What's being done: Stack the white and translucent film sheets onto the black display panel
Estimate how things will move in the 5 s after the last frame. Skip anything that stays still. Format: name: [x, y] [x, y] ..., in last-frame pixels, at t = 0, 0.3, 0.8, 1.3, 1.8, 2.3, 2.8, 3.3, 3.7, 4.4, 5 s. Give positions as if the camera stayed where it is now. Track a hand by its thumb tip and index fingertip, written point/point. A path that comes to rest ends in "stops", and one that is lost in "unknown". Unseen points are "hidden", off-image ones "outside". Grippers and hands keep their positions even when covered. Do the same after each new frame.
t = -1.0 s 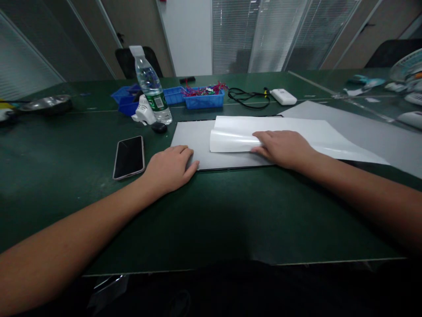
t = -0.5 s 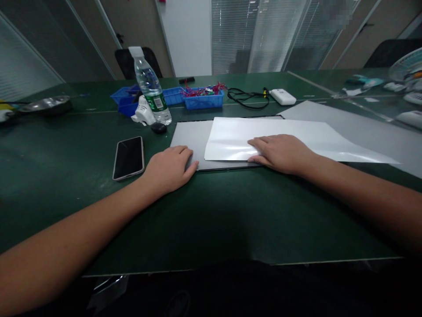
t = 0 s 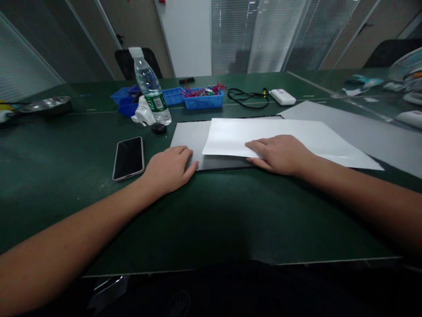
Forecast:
glossy white film sheet: [277, 135] [271, 135] [265, 136] [261, 134] [254, 136] [242, 138] [241, 139] [241, 140] [240, 141] stops
left hand: [197, 162]/[192, 156] [197, 161]/[192, 156] [196, 161]/[192, 153] [198, 162]/[193, 137] [191, 159]/[201, 160] [187, 165]/[187, 158] [197, 165]/[184, 157] [203, 167]/[187, 159] stops
right hand: [249, 158]/[248, 147] [256, 158]/[248, 149] [252, 160]/[243, 152] [249, 156]/[245, 156] [247, 159]/[241, 158] [249, 159]/[242, 158] [248, 161]/[242, 158] [245, 164]/[235, 159] [247, 166]/[233, 163] [249, 168]/[232, 164] [252, 159]/[239, 153]

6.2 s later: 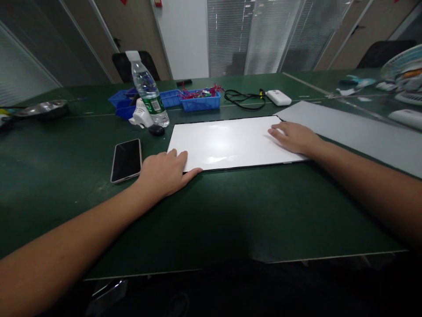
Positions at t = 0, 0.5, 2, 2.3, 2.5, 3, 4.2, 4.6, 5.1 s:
translucent film sheet: [355, 133] [355, 133] [361, 128] [365, 130] [369, 132] [370, 133] [266, 139] [264, 139] [250, 140]
left hand: [200, 167]/[184, 163] [200, 168]/[184, 162] [201, 168]/[185, 161] [200, 168]/[184, 161] [200, 168]/[185, 161] [200, 168]/[184, 161] [200, 168]/[185, 159] [200, 167]/[186, 151] [201, 167]/[187, 144]
right hand: [268, 130]/[270, 129] [268, 130]/[268, 129] [301, 125]/[305, 121] unknown

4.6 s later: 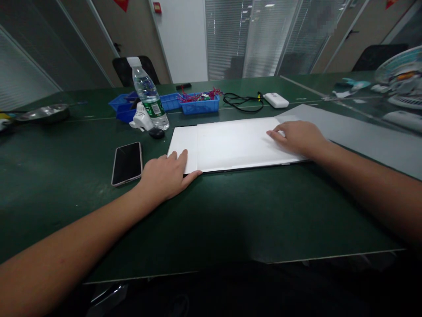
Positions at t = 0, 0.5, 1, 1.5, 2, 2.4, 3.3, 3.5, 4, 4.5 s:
translucent film sheet: [262, 141] [248, 142] [241, 144] [237, 144] stops
right hand: [266, 134]/[272, 135] [258, 140]/[264, 140] [254, 144]/[256, 144] [251, 146]/[250, 145] [249, 149]/[245, 147] [249, 150]/[244, 146] [250, 150]/[243, 144] [250, 151]/[244, 143] [248, 162]/[243, 145] [272, 131]/[272, 126]

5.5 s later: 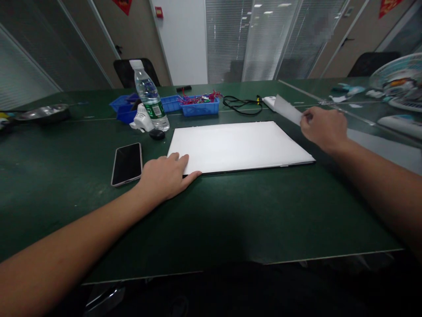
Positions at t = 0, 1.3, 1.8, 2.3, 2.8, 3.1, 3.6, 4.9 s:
translucent film sheet: [353, 139] [338, 145] [279, 138] [268, 140] [260, 144] [259, 143] [247, 142] [237, 145]
left hand: [200, 170]/[187, 161] [200, 170]/[188, 161] [199, 171]/[188, 157] [201, 172]/[189, 150] [199, 171]/[191, 157] [199, 171]/[191, 157] [200, 171]/[191, 158] [200, 169]/[185, 158]
right hand: [303, 118]/[306, 116] [287, 126]/[285, 120] [254, 159]/[241, 156] [247, 164]/[234, 163] [244, 170]/[227, 167] [254, 168]/[237, 162] [278, 147]/[272, 144] [266, 160]/[275, 160]

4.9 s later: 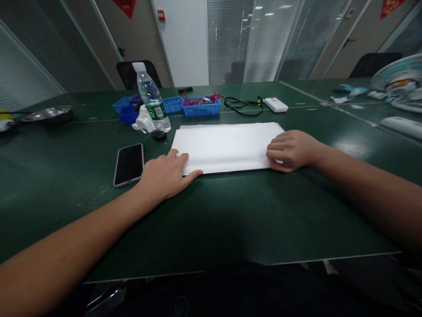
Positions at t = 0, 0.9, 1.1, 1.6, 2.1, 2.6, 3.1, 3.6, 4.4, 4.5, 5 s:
left hand: [201, 169]/[187, 159] [200, 170]/[186, 163] [200, 170]/[186, 163] [201, 170]/[186, 163] [201, 170]/[183, 163] [202, 172]/[183, 163] [197, 168]/[183, 164] [193, 165]/[182, 155] [195, 165]/[187, 149] stops
right hand: [267, 161]/[276, 161] [261, 168]/[262, 162] [258, 169]/[244, 153] [258, 170]/[246, 158] [257, 175]/[240, 156] [256, 174]/[240, 157] [257, 169]/[242, 157] [255, 166]/[243, 157] [254, 154]/[246, 141] [255, 151]/[249, 139] [266, 139]/[276, 134]

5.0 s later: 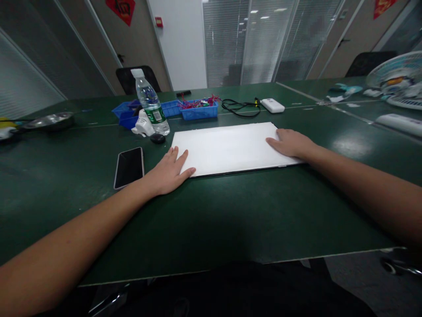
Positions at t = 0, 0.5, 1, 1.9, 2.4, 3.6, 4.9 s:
translucent film sheet: [234, 148] [235, 146] [241, 141] [240, 151] [240, 151] [240, 151] [249, 150]
black display panel: [237, 172] [239, 172] [244, 167] [242, 176] [243, 176] [242, 177] [253, 172]
left hand: [195, 168]/[186, 151] [195, 168]/[185, 151] [195, 167]/[185, 150] [195, 170]/[186, 152] [195, 172]/[188, 152] [196, 172]/[188, 152] [192, 170]/[193, 170]
right hand: [263, 139]/[273, 134] [284, 118]/[280, 122] [304, 115]/[298, 106] [284, 130]/[280, 129] [283, 134]/[279, 131] [280, 135]/[278, 131] [296, 133]/[292, 133]

